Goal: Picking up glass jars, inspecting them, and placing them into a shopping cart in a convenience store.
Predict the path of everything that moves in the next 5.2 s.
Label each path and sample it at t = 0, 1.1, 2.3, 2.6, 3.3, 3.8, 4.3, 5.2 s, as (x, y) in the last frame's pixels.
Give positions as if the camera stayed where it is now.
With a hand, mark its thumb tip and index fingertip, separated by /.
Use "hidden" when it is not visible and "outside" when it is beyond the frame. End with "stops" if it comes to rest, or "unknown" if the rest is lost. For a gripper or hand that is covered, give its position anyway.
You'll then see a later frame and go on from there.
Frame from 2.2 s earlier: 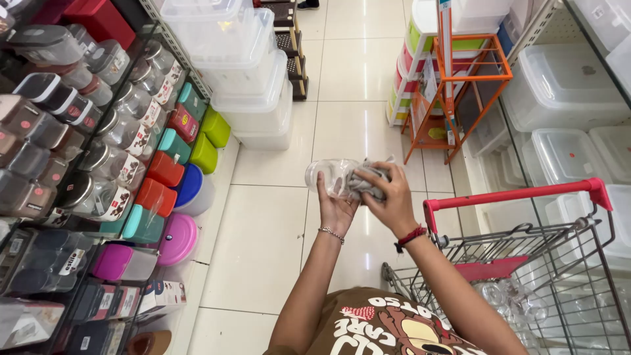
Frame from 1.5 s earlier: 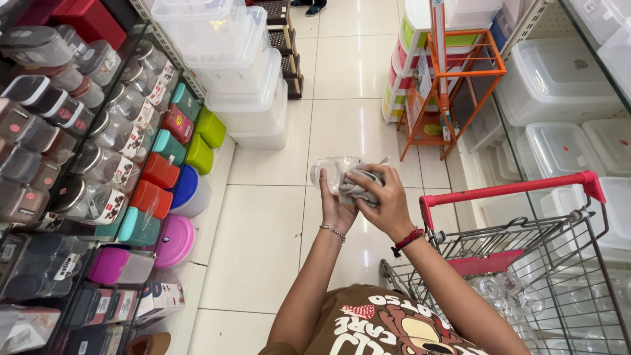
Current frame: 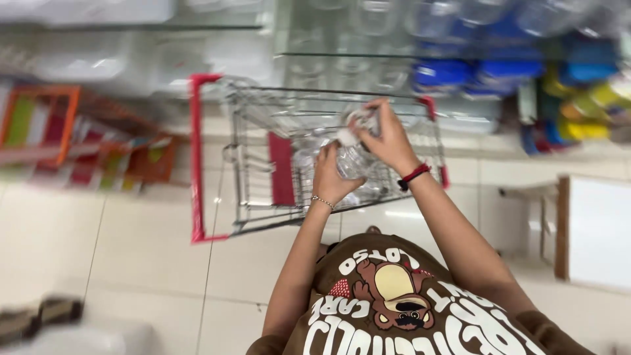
grey wiping cloth: (361, 124) (389, 143) (375, 194) stops
small clear jar: (351, 158) (368, 164) (345, 167) (362, 133) outside outside outside hidden
left hand: (364, 179)/(339, 140) (373, 148)/(364, 150) (355, 179)/(339, 160) (351, 136)/(347, 119) outside outside outside outside
right hand: (358, 128)/(368, 105) (388, 152)/(400, 129) (364, 170)/(359, 162) (357, 162)/(374, 120) unknown

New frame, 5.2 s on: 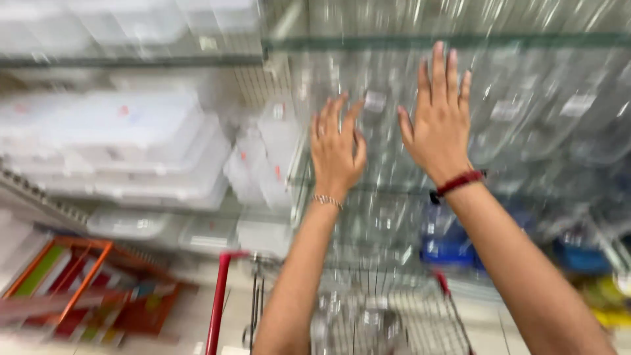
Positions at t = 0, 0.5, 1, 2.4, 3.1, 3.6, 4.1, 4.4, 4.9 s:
grey wiping cloth: outside outside (398, 343) (375, 328) outside outside outside outside outside
small clear jar: hidden outside outside (335, 347) outside outside stops
left hand: (359, 133)/(360, 99) outside outside outside/(317, 344) outside outside outside stops
right hand: (399, 106)/(423, 63) outside outside/(390, 346) (384, 327)/(378, 322) outside/(415, 347) outside outside outside outside

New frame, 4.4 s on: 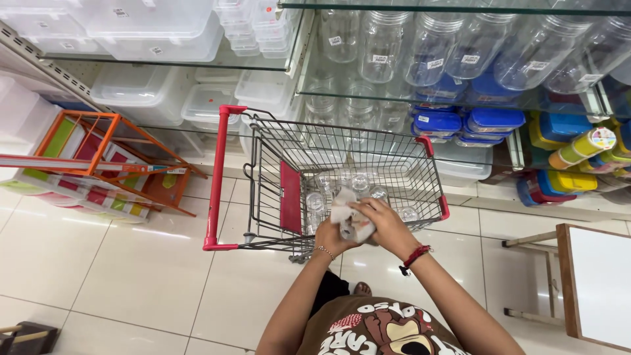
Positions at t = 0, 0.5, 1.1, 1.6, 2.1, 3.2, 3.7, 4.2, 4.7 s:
grey wiping cloth: (350, 214) (352, 216) (354, 215) (381, 205) (386, 209) (367, 227) (369, 224) (363, 239) (379, 223)
small clear jar: (348, 228) (350, 228) (348, 228) (358, 222) (362, 235) (356, 220) (360, 228) (364, 220) (348, 211)
left hand: (360, 245)/(344, 213) (362, 245)/(342, 210) (359, 245)/(342, 210) (369, 249)/(343, 211) (361, 265)/(352, 208) (365, 253)/(341, 202) (373, 256)/(355, 202) (365, 256)/(351, 201) (360, 227)/(326, 199)
right hand: (372, 226)/(351, 200) (365, 219)/(356, 201) (365, 226)/(353, 205) (380, 209)/(392, 187) (386, 211)/(396, 197) (369, 238)/(364, 220) (368, 229)/(369, 208) (371, 247)/(365, 230) (377, 226)/(379, 209)

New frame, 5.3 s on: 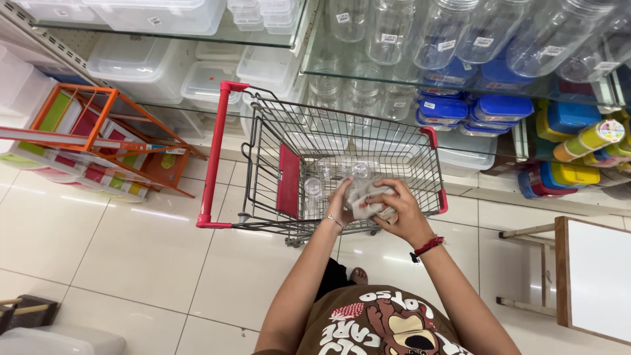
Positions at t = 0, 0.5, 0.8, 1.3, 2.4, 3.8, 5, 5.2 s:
grey wiping cloth: (374, 199) (373, 193) (372, 202) (357, 176) hidden hidden (383, 179) (384, 182)
small clear jar: (359, 194) (342, 190) (340, 196) (362, 145) outside hidden hidden hidden
left hand: (348, 176)/(362, 181) (346, 178)/(319, 183) (347, 189)/(319, 186) (356, 137)/(349, 121) outside (366, 96)/(376, 71) (350, 221)/(353, 199) (348, 220)/(350, 212)
right hand: (375, 215)/(370, 199) (371, 192)/(378, 180) (368, 189)/(382, 179) (357, 163)/(372, 133) outside (381, 77)/(389, 47) (396, 194)/(390, 180) (394, 198)/(391, 184)

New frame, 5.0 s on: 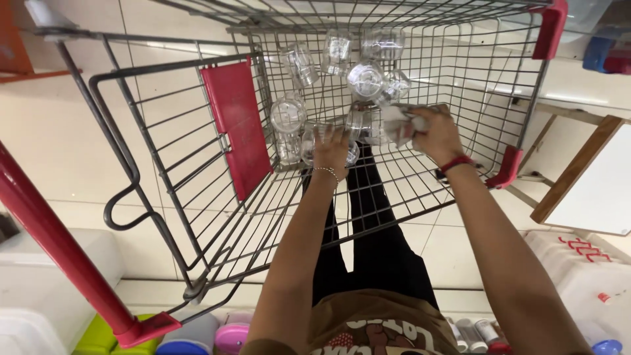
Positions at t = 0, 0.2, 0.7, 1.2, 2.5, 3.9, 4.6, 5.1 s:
grey wiping cloth: (401, 122) (403, 130) (397, 177) (478, 306) outside outside outside outside
small clear jar: (327, 150) (325, 146) (353, 161) (388, 210) (379, 175) (345, 140) (330, 128) (364, 177)
left hand: (342, 166)/(346, 130) (338, 154)/(341, 140) (360, 185)/(345, 142) (376, 226)/(401, 192) (398, 201)/(383, 150) (315, 133)/(354, 112) (330, 136)/(354, 111) (375, 198)/(362, 151)
right hand: (415, 134)/(409, 108) (412, 143)/(410, 115) (385, 174)/(390, 148) (441, 210)/(461, 192) (421, 228)/(442, 202) (400, 202)/(404, 176) (372, 233)/(374, 219) (407, 192)/(420, 160)

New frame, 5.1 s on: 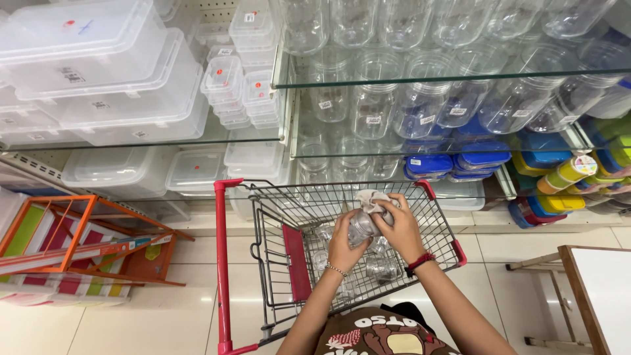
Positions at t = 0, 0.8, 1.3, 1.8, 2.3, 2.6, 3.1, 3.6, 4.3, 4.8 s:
grey wiping cloth: (375, 204) (376, 227) (377, 242) hidden hidden hidden hidden hidden hidden hidden
small clear jar: (361, 227) (367, 262) (433, 56) outside outside outside outside outside outside hidden
left hand: (370, 239)/(357, 211) (364, 272)/(356, 252) (373, 69)/(377, 35) outside outside outside outside outside outside (362, 255)/(365, 235)
right hand: (374, 215)/(375, 202) (369, 279)/(367, 255) (399, 96)/(430, 56) outside outside outside outside outside outside (383, 232)/(379, 217)

